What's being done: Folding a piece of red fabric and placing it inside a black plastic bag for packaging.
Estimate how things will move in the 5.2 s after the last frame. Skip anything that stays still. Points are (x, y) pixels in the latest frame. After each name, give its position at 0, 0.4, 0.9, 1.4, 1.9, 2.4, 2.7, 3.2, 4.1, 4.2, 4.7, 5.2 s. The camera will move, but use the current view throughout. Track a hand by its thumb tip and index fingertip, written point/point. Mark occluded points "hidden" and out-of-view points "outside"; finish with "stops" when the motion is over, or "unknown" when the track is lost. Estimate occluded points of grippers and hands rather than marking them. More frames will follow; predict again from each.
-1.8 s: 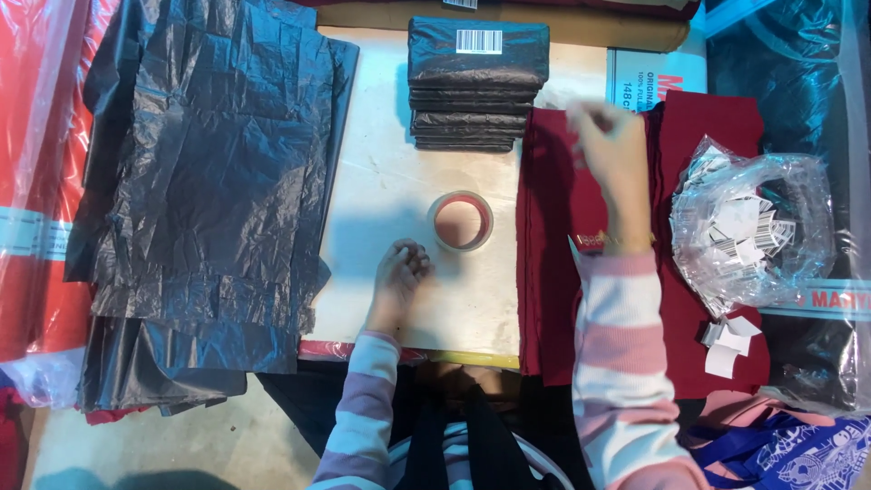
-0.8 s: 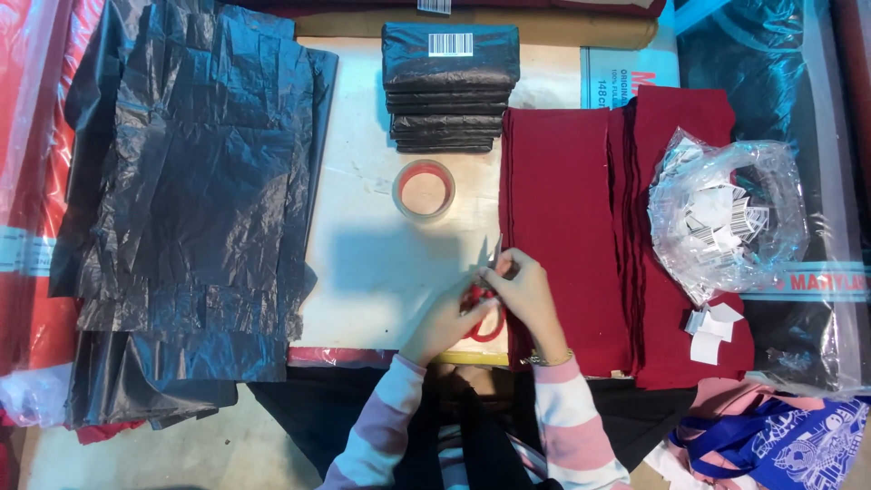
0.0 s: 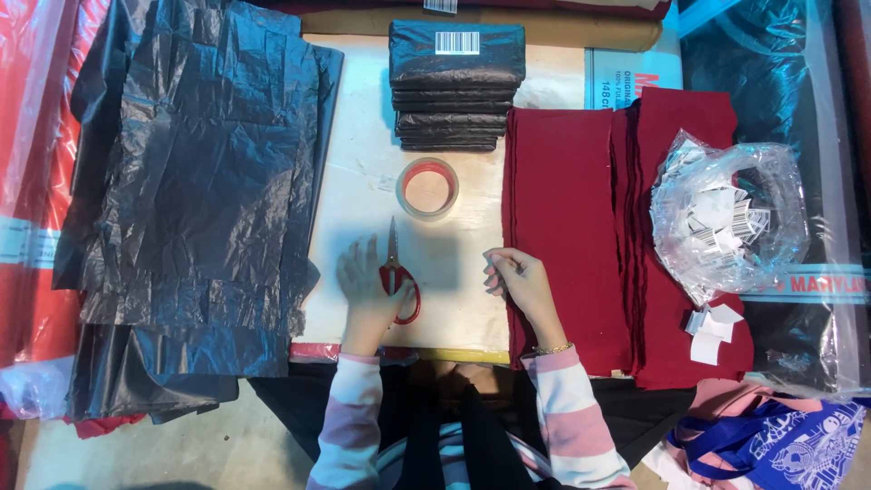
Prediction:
red-handled scissors: (395, 275) (393, 272) (355, 243) stops
roll of clear tape with red core: (429, 188) (429, 188) (429, 188) (429, 188) (369, 178) (362, 176) stops
piece of dark red fabric: (563, 238) (563, 238) (563, 238) (563, 238) (563, 238) (565, 238) (568, 238) (571, 241) (545, 254) (545, 256) (515, 336) (466, 281)
left hand: (411, 284)/(372, 237) (403, 292)/(359, 251) (370, 254)/(321, 223) (430, 245)/(432, 201) (379, 208)/(367, 196) (452, 273)/(452, 256) (527, 333)/(527, 308) (553, 331)/(540, 311) (510, 367)/(512, 321) (506, 369)/(513, 324) (478, 459)/(499, 435) (457, 393)/(466, 366)
right hand: (494, 259)/(484, 257) (495, 257)/(485, 256) (497, 257)/(486, 257) (497, 257)/(487, 258) (505, 272)/(525, 269) (519, 273)/(531, 275) (543, 268)/(538, 273) (558, 265)/(552, 270) (584, 287)/(576, 288) (583, 283)/(595, 314) (550, 248)/(548, 242) (502, 209)/(506, 188)

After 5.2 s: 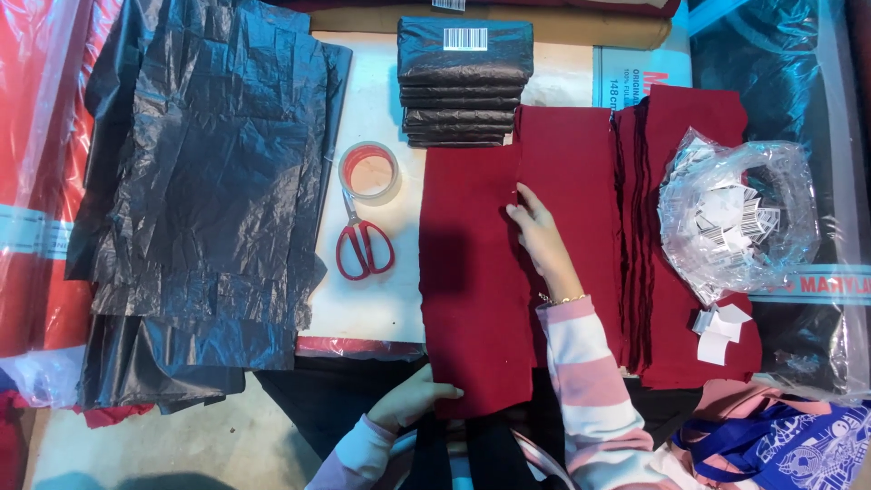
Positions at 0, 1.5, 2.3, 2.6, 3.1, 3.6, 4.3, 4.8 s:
piece of dark red fabric: (474, 276) (467, 272) (470, 258) (470, 256) (471, 256) (469, 256) (470, 257) (470, 250)
left hand: (463, 389)/(472, 362) (424, 365)/(442, 338) (438, 319)/(433, 319) (437, 323)/(439, 343) (436, 329)/(426, 337) (446, 347)/(456, 321) (421, 330)/(437, 309) (428, 317)/(419, 317)
right hand: (510, 206)/(514, 185) (517, 344)/(499, 341) (513, 321)/(517, 328) (517, 324)/(522, 340) (511, 327)/(517, 340) (511, 329)/(516, 317) (512, 350)/(498, 330) (506, 318)/(514, 307)

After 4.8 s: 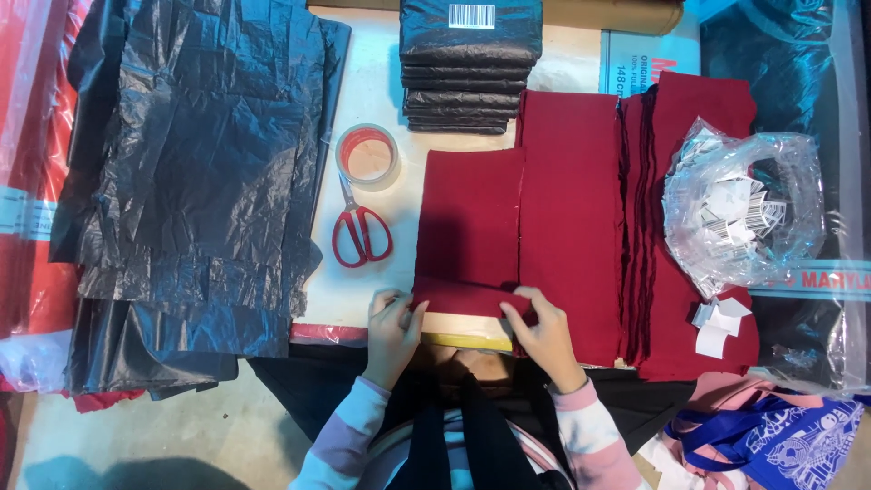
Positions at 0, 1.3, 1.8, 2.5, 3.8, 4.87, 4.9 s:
piece of dark red fabric: (470, 238) (469, 234) (470, 235) (467, 258) (463, 267) (454, 281) (453, 279)
left hand: (425, 305)/(416, 305) (434, 292)/(445, 274) (430, 306)/(448, 273) (434, 292)/(425, 284) (418, 312)/(430, 275) (418, 269)/(404, 262) (418, 268)/(404, 261)
right hand: (505, 308)/(512, 297) (494, 293)/(499, 276) (491, 310)/(474, 273) (507, 295)/(505, 271) (480, 329)/(474, 274) (493, 273)/(499, 253) (492, 271)/(499, 251)

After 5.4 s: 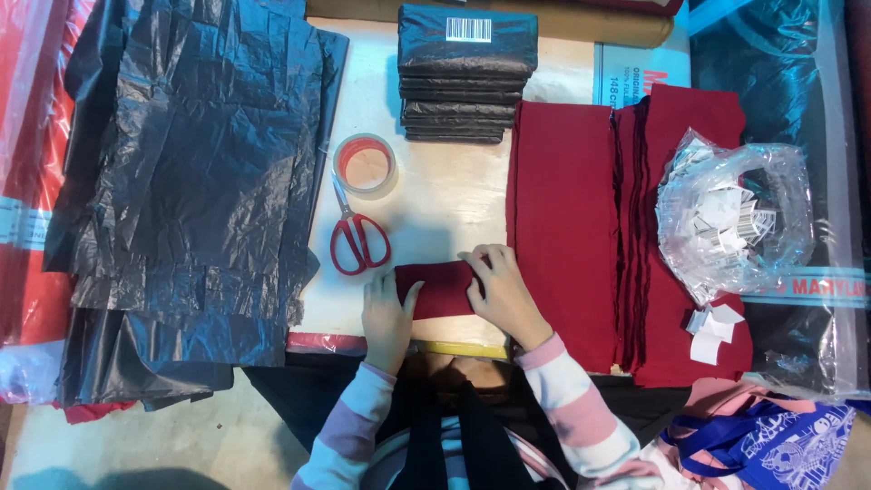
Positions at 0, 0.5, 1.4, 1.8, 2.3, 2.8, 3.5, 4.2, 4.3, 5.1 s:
piece of dark red fabric: (441, 290) (451, 317) (555, 290) (563, 287) (617, 284) (566, 275) (461, 283) (462, 283) (461, 282) (469, 279)
small black plastic bag: (210, 196) (210, 196) (212, 195) (407, 205) (496, 271) (468, 269) (453, 284) (455, 283) (455, 283) (473, 281)
left hand: (422, 284)/(394, 272) (438, 297)/(426, 279) (256, 228)/(260, 222) (376, 288)/(382, 284) (430, 315)/(434, 315) (462, 317)/(437, 266) (416, 317)/(414, 260) (413, 296)/(385, 255) (412, 296)/(395, 255) (463, 292)/(450, 247)
right hand: (472, 281)/(462, 260) (456, 330)/(461, 297) (558, 287)/(559, 272) (572, 289)/(575, 275) (620, 287)/(627, 275) (557, 277)/(583, 258) (468, 280)/(476, 268) (469, 279)/(484, 266) (468, 279)/(483, 265) (472, 282)/(487, 249)

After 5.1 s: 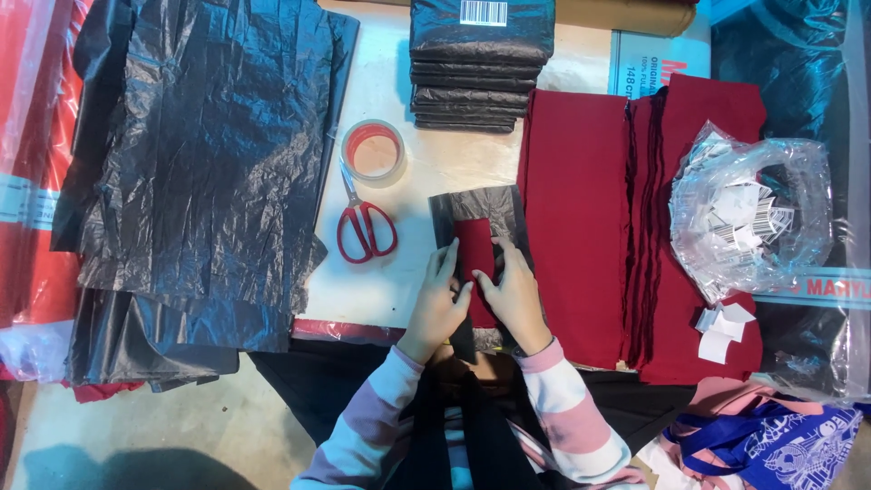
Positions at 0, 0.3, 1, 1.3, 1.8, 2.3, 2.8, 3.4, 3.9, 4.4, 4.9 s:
left hand: (469, 283)/(456, 237) (474, 286)/(467, 238) (485, 289)/(482, 237) (481, 293)/(477, 236) (472, 300)/(473, 231) (473, 248)/(456, 201) (468, 236)/(452, 191) (464, 234)/(472, 227) (462, 254)/(473, 246) (475, 279)/(470, 241) (473, 276)/(471, 245)
right hand: (478, 273)/(494, 240) (485, 273)/(495, 246) (499, 293)/(508, 291) (483, 298)/(489, 299) (475, 300)/(472, 295) (473, 299)/(472, 295) (473, 316)/(474, 305) (480, 320)/(479, 311) (476, 335)/(472, 317) (479, 361)/(476, 339) (459, 239)/(455, 237)

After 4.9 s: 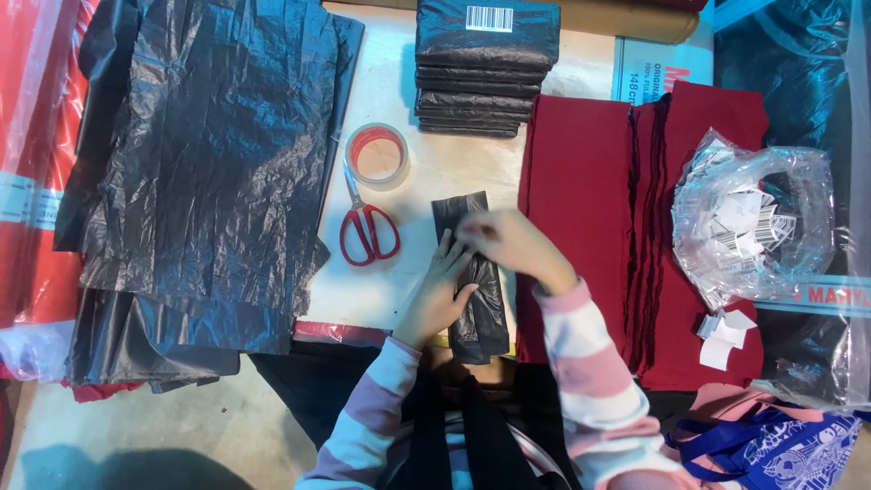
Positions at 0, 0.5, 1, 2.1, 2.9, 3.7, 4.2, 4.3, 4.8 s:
roll of clear tape with red core: (377, 157) (387, 157) (553, 222) (558, 232) stops
left hand: (477, 279)/(475, 249) (472, 284)/(469, 263) (473, 271)/(478, 257) (476, 272)/(478, 252) (480, 289)/(473, 241) (481, 289)/(464, 230) (479, 292)/(474, 241) stops
right hand: (464, 243)/(460, 240) (399, 191)/(398, 190) (568, 232)/(570, 264) (523, 224)/(524, 219) (533, 229)/(560, 179) (491, 257)/(505, 231) (491, 265)/(495, 261) (488, 266)/(492, 262) (498, 263)/(502, 260)

